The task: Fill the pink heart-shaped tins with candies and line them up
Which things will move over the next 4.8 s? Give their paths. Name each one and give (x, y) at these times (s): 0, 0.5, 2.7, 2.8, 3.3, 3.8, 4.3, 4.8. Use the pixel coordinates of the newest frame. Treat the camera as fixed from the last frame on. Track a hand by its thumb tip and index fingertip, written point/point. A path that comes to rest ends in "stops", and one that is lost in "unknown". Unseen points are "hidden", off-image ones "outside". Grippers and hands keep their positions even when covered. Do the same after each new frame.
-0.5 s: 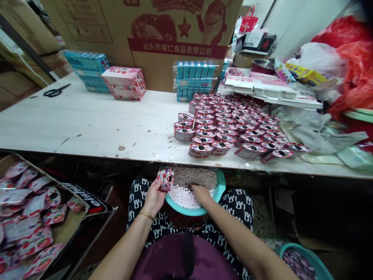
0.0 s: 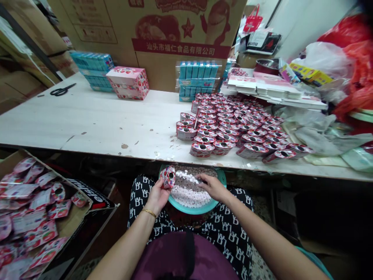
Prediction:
metal candy scoop: (189, 178) (189, 177) (186, 182) (189, 183) (202, 182) (200, 184) (199, 181) (195, 185)
pink candy tin: (168, 177) (178, 181) (185, 138) stops
pink candy tin: hidden hidden hidden (54, 196) (174, 182) (184, 183) (183, 180) (174, 180)
left hand: (164, 178)/(165, 175) (172, 181)/(173, 180) unknown
right hand: (199, 185)/(195, 179) (200, 181)/(199, 183) (191, 190)/(188, 184) (193, 191)/(190, 184) (212, 192)/(206, 183) (212, 188)/(207, 184) (211, 184)/(205, 181) (204, 188)/(199, 187)

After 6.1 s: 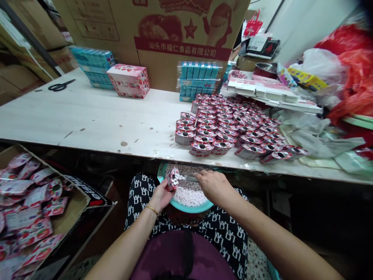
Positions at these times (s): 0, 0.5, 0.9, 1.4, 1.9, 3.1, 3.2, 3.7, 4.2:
metal candy scoop: (189, 178) (195, 176) (192, 177) (188, 173) (192, 171) (198, 182) (194, 183) (196, 179) hidden
pink candy tin: (173, 179) (177, 180) (175, 180) (175, 183) (173, 178) (186, 144) (187, 144) (188, 126) (190, 113)
row of pink candy tins: (186, 123) (186, 123) (186, 123) (186, 123) (186, 123) (186, 123) (186, 123) (176, 122) (180, 102)
left hand: (169, 180)/(170, 177) (174, 183)/(177, 181) (173, 183)/(175, 182) (174, 185)/(177, 183) (172, 180)/(176, 179) (195, 153)/(193, 128) (194, 153)/(193, 127) unknown
right hand: (203, 182)/(197, 180) (209, 181)/(202, 175) (208, 183)/(198, 177) (204, 178)/(194, 171) (208, 177)/(200, 169) (211, 189)/(203, 182) (205, 182)/(198, 177) (170, 116)/(175, 111) (179, 99)/(176, 98)

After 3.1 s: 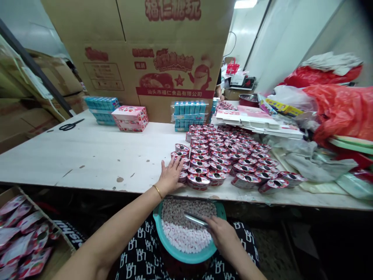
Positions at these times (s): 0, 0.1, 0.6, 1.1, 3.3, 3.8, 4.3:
pink candy tin: (181, 177) (182, 177) (184, 156) (185, 143) stops
row of pink candy tins: (181, 154) (181, 154) (172, 153) (176, 133) (182, 131) stops
right hand: (212, 229)/(202, 220) (204, 221)/(196, 214) (166, 149)/(171, 143) (174, 131)/(172, 130) unknown

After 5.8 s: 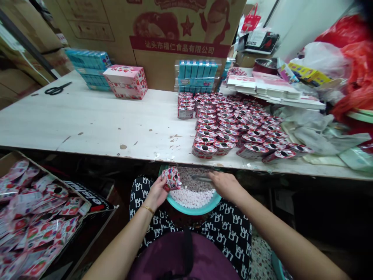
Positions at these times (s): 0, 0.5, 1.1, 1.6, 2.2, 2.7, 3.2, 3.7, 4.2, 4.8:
metal candy scoop: (202, 179) (188, 182) (188, 180) (177, 163) (169, 134) (192, 190) (188, 183) (199, 183) (189, 185) (184, 186)
pink candy tin: (171, 178) (160, 181) (175, 182) (168, 176) (174, 140) (178, 128) stops
pink candy tin: hidden hidden hidden hidden hidden hidden (52, 210) (175, 183) (181, 184) (161, 179)
left hand: (168, 177)/(169, 172) (157, 180)/(157, 175) (170, 181)/(171, 177) (163, 176)/(162, 170) (73, 205)/(66, 199) (84, 201)/(82, 200) (77, 214)/(68, 204) (177, 189)/(176, 181) (179, 188)/(181, 181) (165, 183)/(159, 177)
right hand: (211, 182)/(206, 180) (196, 188)/(194, 182) (200, 183)/(197, 184) (179, 174)/(180, 173) (176, 140)/(176, 135) (202, 194)/(199, 192) (188, 189)/(186, 183) (209, 191)/(202, 184) (202, 185)/(200, 186) (188, 189)/(185, 184)

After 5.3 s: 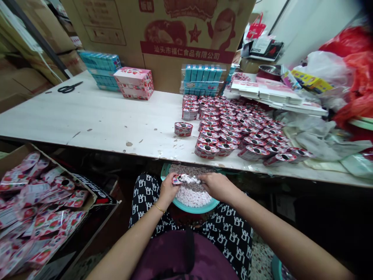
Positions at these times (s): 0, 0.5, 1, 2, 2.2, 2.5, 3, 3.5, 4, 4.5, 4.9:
metal candy scoop: (192, 180) (206, 176) (202, 192) (187, 184) (189, 183) (194, 182) (198, 184) (203, 179) (189, 183) (191, 182) (193, 179)
pink candy tin: (178, 180) (179, 179) (180, 141) (183, 133) stops
pink candy tin: hidden hidden hidden hidden (60, 203) (151, 188) (183, 182) (181, 179) (171, 175) (181, 179) (180, 176)
left hand: (179, 184)/(180, 177) (180, 185)/(177, 177) (184, 145)/(178, 137) unknown
right hand: (204, 184)/(200, 182) (216, 181)/(212, 175) (212, 196)/(207, 192) (187, 187)/(184, 183) (191, 188)/(189, 184) (201, 190)/(198, 184) (210, 187)/(205, 184) (214, 182)/(210, 181) (194, 187)/(193, 182) (202, 184)/(200, 184) (205, 181)/(202, 181)

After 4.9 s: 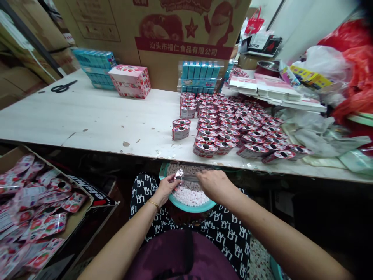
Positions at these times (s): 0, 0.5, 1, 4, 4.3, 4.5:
metal candy scoop: (191, 178) (192, 175) (195, 174) (185, 184) (195, 181) (201, 181)
pink candy tin: (178, 176) (176, 178) (178, 180) (190, 127) stops
pink candy tin: hidden hidden hidden (120, 203) (169, 179) (179, 179)
left hand: (182, 180)/(180, 174) (182, 182)/(181, 175) (181, 176)/(181, 176) (120, 203)/(119, 194) (166, 176)/(166, 173) (174, 175)/(175, 174)
right hand: (203, 180)/(200, 181) (203, 181)/(197, 176) (210, 180)/(202, 173) (186, 188)/(184, 186) (203, 187)/(198, 183) (211, 186)/(205, 181)

